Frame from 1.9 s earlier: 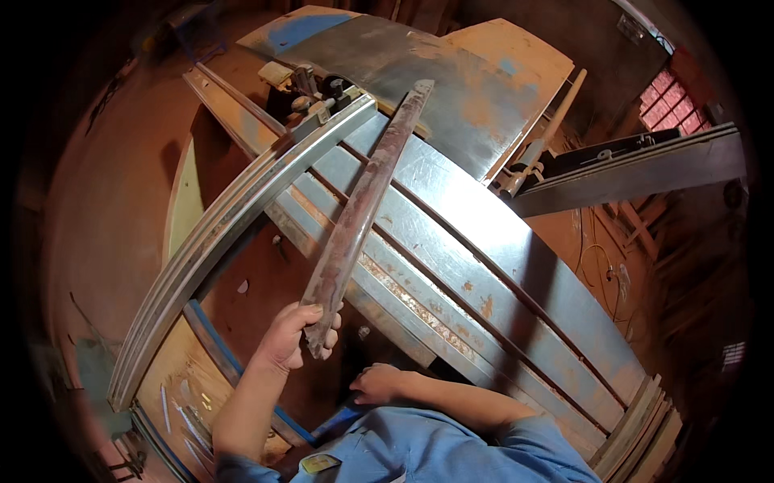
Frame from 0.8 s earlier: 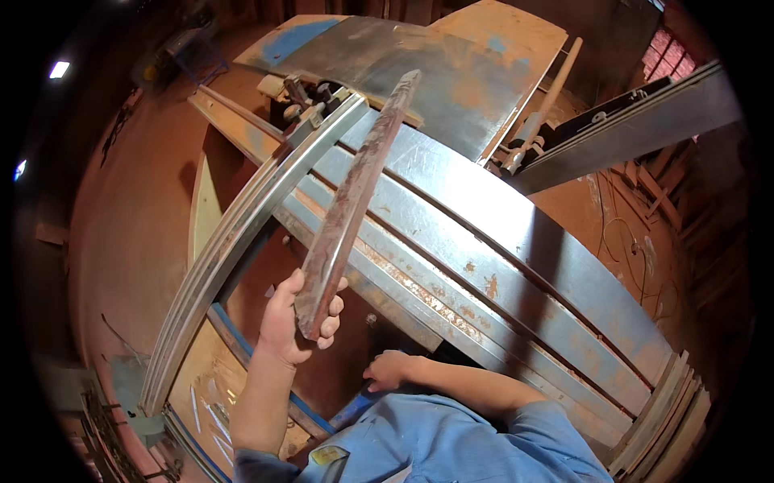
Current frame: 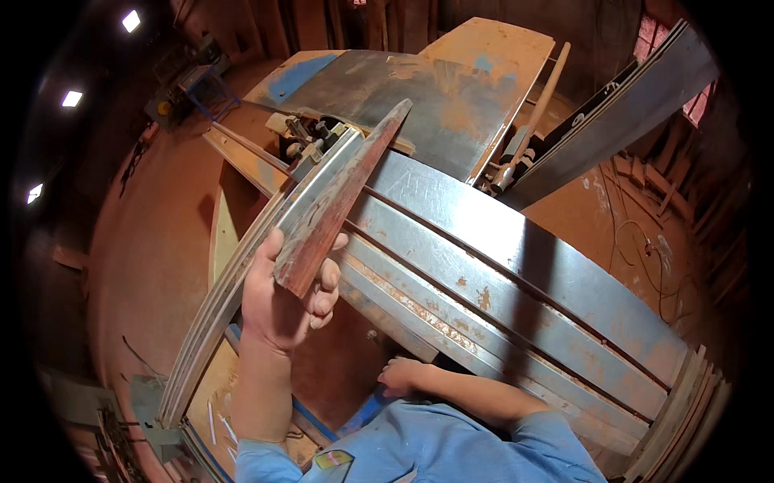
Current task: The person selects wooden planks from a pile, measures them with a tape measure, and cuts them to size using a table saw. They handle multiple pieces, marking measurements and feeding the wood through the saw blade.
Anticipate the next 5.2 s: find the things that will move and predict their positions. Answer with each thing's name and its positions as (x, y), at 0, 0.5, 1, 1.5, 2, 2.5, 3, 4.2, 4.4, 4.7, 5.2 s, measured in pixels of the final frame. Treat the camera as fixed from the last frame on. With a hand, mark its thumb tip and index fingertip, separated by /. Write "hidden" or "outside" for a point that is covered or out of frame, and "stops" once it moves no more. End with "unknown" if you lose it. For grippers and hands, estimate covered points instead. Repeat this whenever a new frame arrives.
long reddish wooden plank: (345, 187) (306, 157) (312, 190) (339, 210) (335, 200) (336, 199) (336, 189) (336, 173) (337, 174) (336, 175) (345, 167)
metal sliding saw table with crosscut fence: (450, 261) (450, 261) (450, 261) (450, 261) (450, 261) (450, 261) (450, 261) (450, 266) (445, 265) (453, 270) (438, 251)
left hand: (270, 229)/(341, 236) (220, 187)/(296, 194) (249, 227)/(313, 235) (307, 296)/(292, 274) (294, 266)/(285, 251) (317, 243)/(304, 234) (315, 223)/(310, 216) (311, 223)/(289, 203) stops
right hand: (388, 396)/(388, 383) (390, 397)/(391, 387) (392, 396)/(393, 385) (396, 399)/(392, 384) (403, 399)/(397, 383) (404, 399)/(397, 384) (404, 399)/(396, 384) (397, 403)/(390, 388) (388, 397)/(383, 383) (356, 321)/(356, 308) (321, 218)/(331, 197)

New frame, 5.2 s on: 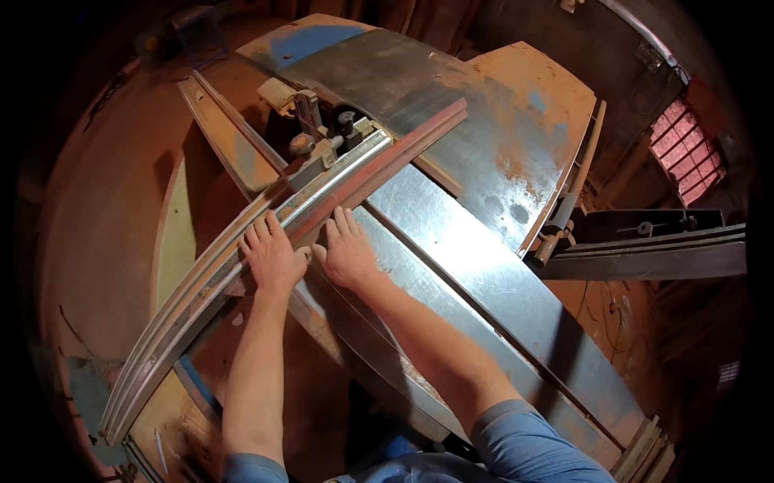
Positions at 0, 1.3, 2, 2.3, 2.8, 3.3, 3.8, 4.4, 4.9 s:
long reddish wooden plank: (363, 182) (344, 185) (314, 211) (311, 216) (315, 214) (321, 276) (372, 331) (374, 392) (347, 332)
short reddish wooden offcut: hidden (425, 126) (443, 130) (494, 200) (509, 293) (516, 297) stops
metal sliding saw table with crosscut fence: (450, 312) (443, 292) (435, 304) (440, 311) (449, 318) stops
left hand: (302, 249)/(268, 214) (304, 240)/(271, 205) (303, 242)/(268, 206) (305, 242)/(276, 208) (305, 231)/(298, 220) (325, 304)/(301, 296) (377, 343)/(376, 341) (316, 365)/(334, 351) (307, 367)/(296, 346)
right hand: (315, 246)/(333, 217) (349, 226)/(351, 205) (454, 143)/(440, 134) (503, 211)/(489, 205) (485, 352)/(485, 337) (410, 406)/(406, 386) (404, 406)/(397, 384) (465, 428)/(438, 405) (444, 414)/(434, 390)

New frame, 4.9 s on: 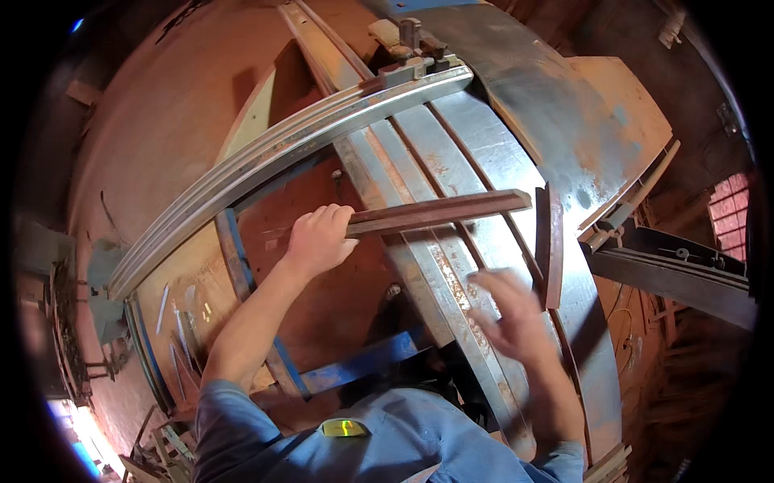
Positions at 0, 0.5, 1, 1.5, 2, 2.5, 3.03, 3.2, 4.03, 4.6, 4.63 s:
long reddish wooden plank: (402, 217) (425, 192) (428, 196) (438, 160) (426, 137) (422, 125) (419, 119) (418, 118) (418, 117) stops
left hand: (352, 241)/(351, 215) (377, 249)/(371, 223) (389, 238)/(402, 239) (397, 195)/(392, 170) (405, 157)/(409, 137) (406, 138)/(407, 130) (408, 132)/(408, 123) (407, 131)/(407, 121) (407, 127)/(407, 125) (403, 132)/(402, 117) (402, 132)/(402, 118)
right hand: (466, 317)/(468, 284) (373, 359)/(384, 339) (372, 361)/(383, 342) (372, 367)/(381, 348) (374, 369)/(383, 354) (381, 368)/(386, 353) (383, 368)/(385, 352) (383, 368)/(386, 352) (381, 371)/(383, 355) stops

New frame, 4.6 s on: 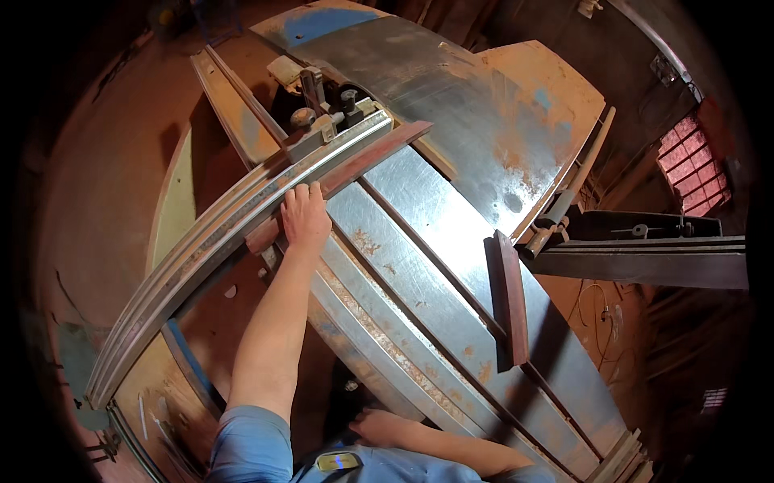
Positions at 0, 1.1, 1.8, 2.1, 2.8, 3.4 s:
long reddish wooden plank: (339, 178) (337, 176) (335, 173) (333, 173) (330, 207) (336, 225)
short reddish wooden offcut: (514, 297) (514, 297) (514, 297) (514, 297) (508, 293) (505, 153)
left hand: (319, 203)/(315, 187) (318, 204)/(312, 184) (314, 200)/(308, 180) (313, 198)/(307, 179) (313, 240)/(305, 224) (317, 272)/(311, 242)
right hand: (360, 446)/(358, 430) (363, 445)/(358, 428) (362, 441)/(360, 424) (361, 437)/(359, 421) (493, 333)/(525, 308) (525, 198)/(530, 180)

